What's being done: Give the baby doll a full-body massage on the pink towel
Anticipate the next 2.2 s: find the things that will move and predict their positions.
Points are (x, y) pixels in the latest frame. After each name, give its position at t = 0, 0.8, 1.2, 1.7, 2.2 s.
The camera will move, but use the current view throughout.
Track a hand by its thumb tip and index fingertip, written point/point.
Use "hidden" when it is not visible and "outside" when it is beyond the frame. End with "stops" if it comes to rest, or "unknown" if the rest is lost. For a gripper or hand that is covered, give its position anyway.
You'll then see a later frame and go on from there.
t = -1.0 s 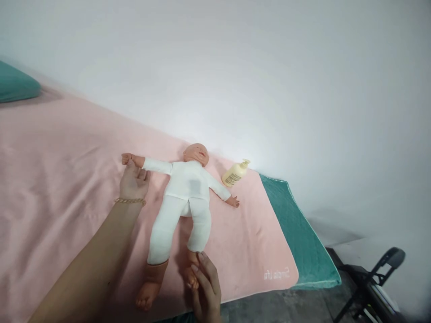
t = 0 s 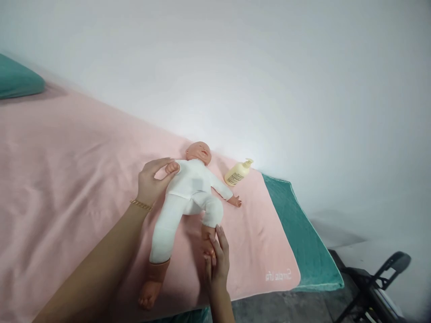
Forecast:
left hand: (176, 170)/(173, 162) (172, 165)/(170, 158) (132, 156)/(136, 158) (144, 155)/(140, 154) (187, 181)/(187, 174)
right hand: (209, 251)/(211, 234) (212, 234)/(214, 216) (195, 285)/(196, 265) (197, 282)/(198, 263) (209, 243)/(208, 227)

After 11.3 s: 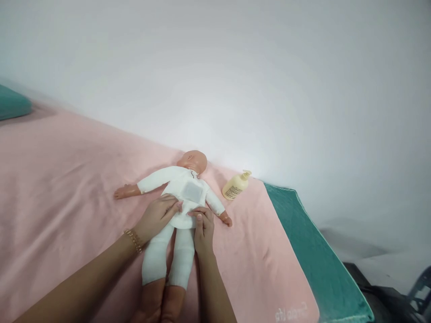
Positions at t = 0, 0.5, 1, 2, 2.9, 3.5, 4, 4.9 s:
right hand: (200, 214)/(188, 214) (200, 213)/(189, 212) (197, 212)/(186, 211) (214, 198)/(201, 199) (197, 187)/(193, 187) (195, 186)/(189, 186) (193, 186)/(189, 180) (191, 213)/(187, 225)

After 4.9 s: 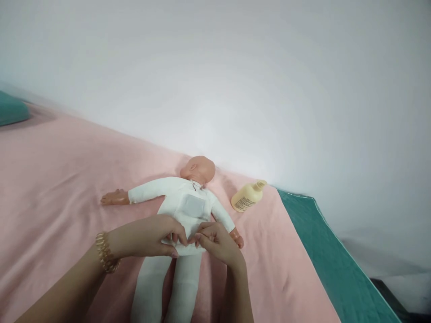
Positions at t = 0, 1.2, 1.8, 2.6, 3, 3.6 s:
left hand: (179, 253)/(185, 248) (186, 225)/(187, 236) (191, 214)/(189, 224) (190, 205)/(193, 206) (194, 203)/(193, 201) (193, 201)/(192, 200)
right hand: (195, 234)/(190, 249) (191, 222)/(186, 240) (196, 214)/(192, 229) (209, 202)/(205, 211) (203, 199)/(196, 203) (200, 199)/(195, 199)

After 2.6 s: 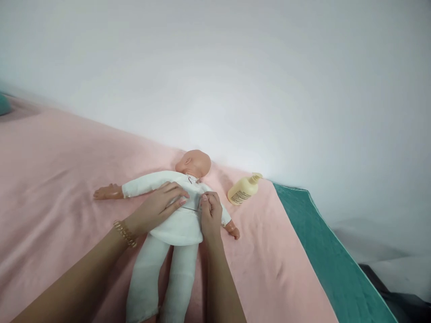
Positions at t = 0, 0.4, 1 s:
right hand: (205, 196)/(201, 204) (200, 193)/(193, 197) (197, 193)/(192, 193)

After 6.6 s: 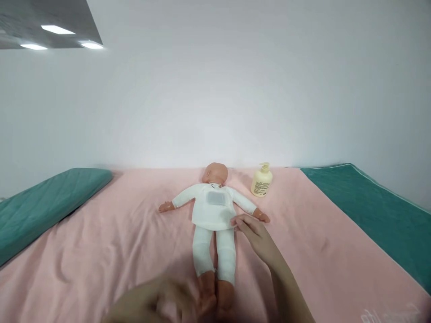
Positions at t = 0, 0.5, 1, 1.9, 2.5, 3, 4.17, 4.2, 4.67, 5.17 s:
right hand: (237, 216)/(232, 223) (223, 215)/(218, 222) (222, 217)/(216, 222) (226, 211)/(218, 214) (225, 210)/(219, 212) (225, 208)/(219, 210) (221, 190)/(217, 193) (221, 190)/(217, 192) (218, 190)/(216, 194) (216, 192)/(214, 189)

